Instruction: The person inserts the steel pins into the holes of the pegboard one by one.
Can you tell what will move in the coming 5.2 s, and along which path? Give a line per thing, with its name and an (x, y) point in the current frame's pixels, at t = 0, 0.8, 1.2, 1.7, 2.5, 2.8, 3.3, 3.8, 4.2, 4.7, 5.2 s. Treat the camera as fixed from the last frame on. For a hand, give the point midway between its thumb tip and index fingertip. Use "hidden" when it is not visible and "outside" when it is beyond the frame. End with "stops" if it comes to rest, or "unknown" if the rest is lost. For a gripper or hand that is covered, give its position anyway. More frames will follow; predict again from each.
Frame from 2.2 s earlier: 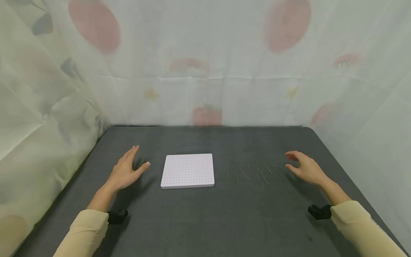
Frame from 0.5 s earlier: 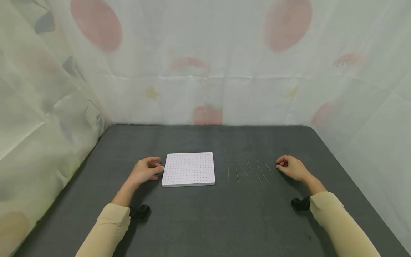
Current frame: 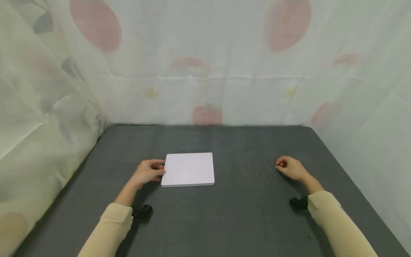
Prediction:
steel pin: (275, 166) (275, 166) (275, 166) (274, 165) (266, 155) (262, 152) (249, 151) (236, 151) (225, 151) (213, 154) (204, 158)
right hand: (273, 167) (274, 167) (273, 167) (273, 166) (264, 155) (260, 152) (245, 148) (232, 149) (222, 149) (210, 151) (200, 154)

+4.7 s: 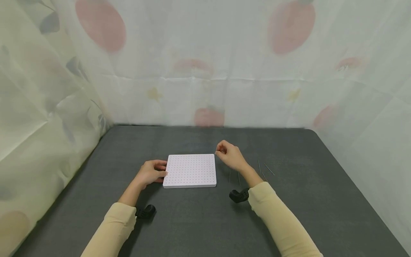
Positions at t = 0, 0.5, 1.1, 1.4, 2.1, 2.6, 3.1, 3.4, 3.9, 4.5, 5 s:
steel pin: (215, 155) (206, 159) (195, 161) (191, 162) (181, 163) (177, 164) stops
right hand: (212, 152) (202, 155) (191, 158) (187, 160) (177, 160) (173, 162) (173, 162) (173, 163) (173, 164) (175, 162) (183, 158)

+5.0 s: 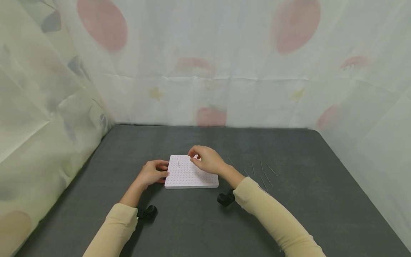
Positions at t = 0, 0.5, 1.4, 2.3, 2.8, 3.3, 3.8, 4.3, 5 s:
right hand: (185, 158) (201, 153) (236, 151) (263, 160) (268, 164) (267, 169) stops

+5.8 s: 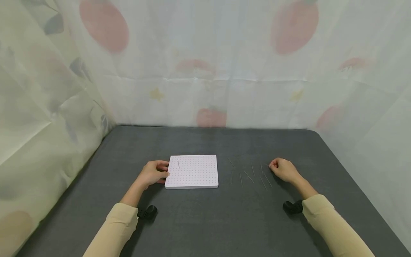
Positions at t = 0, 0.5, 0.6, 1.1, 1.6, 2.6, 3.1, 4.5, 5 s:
steel pin: (269, 167) (265, 163) (264, 161) hidden hidden (218, 157) (209, 160) (190, 160) (186, 162)
right hand: (267, 167) (263, 163) (261, 161) (251, 157) (238, 156) (215, 155) (205, 156) (185, 157) (181, 160)

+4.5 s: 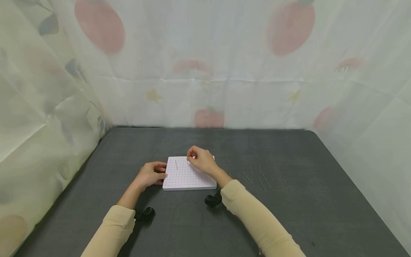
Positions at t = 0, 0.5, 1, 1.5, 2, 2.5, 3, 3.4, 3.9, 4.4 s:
right hand: (183, 158) (179, 161) (178, 161) (178, 163) (179, 160) (186, 156) (198, 156) (212, 157) (230, 158) (247, 164)

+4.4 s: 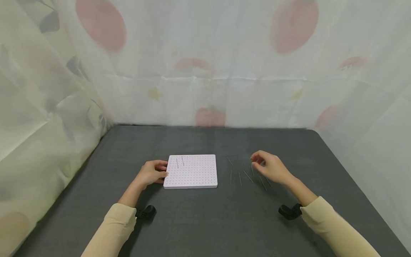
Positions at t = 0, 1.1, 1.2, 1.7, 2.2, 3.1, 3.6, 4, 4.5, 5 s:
steel pin: (268, 183) (268, 183) (268, 183) (267, 179) (266, 177) (266, 177) (266, 178) (266, 177) (261, 170) (251, 166)
right hand: (248, 163) (263, 177) (263, 178) (263, 180) (264, 179) (265, 180) (265, 180) (265, 178) (258, 171) (249, 165)

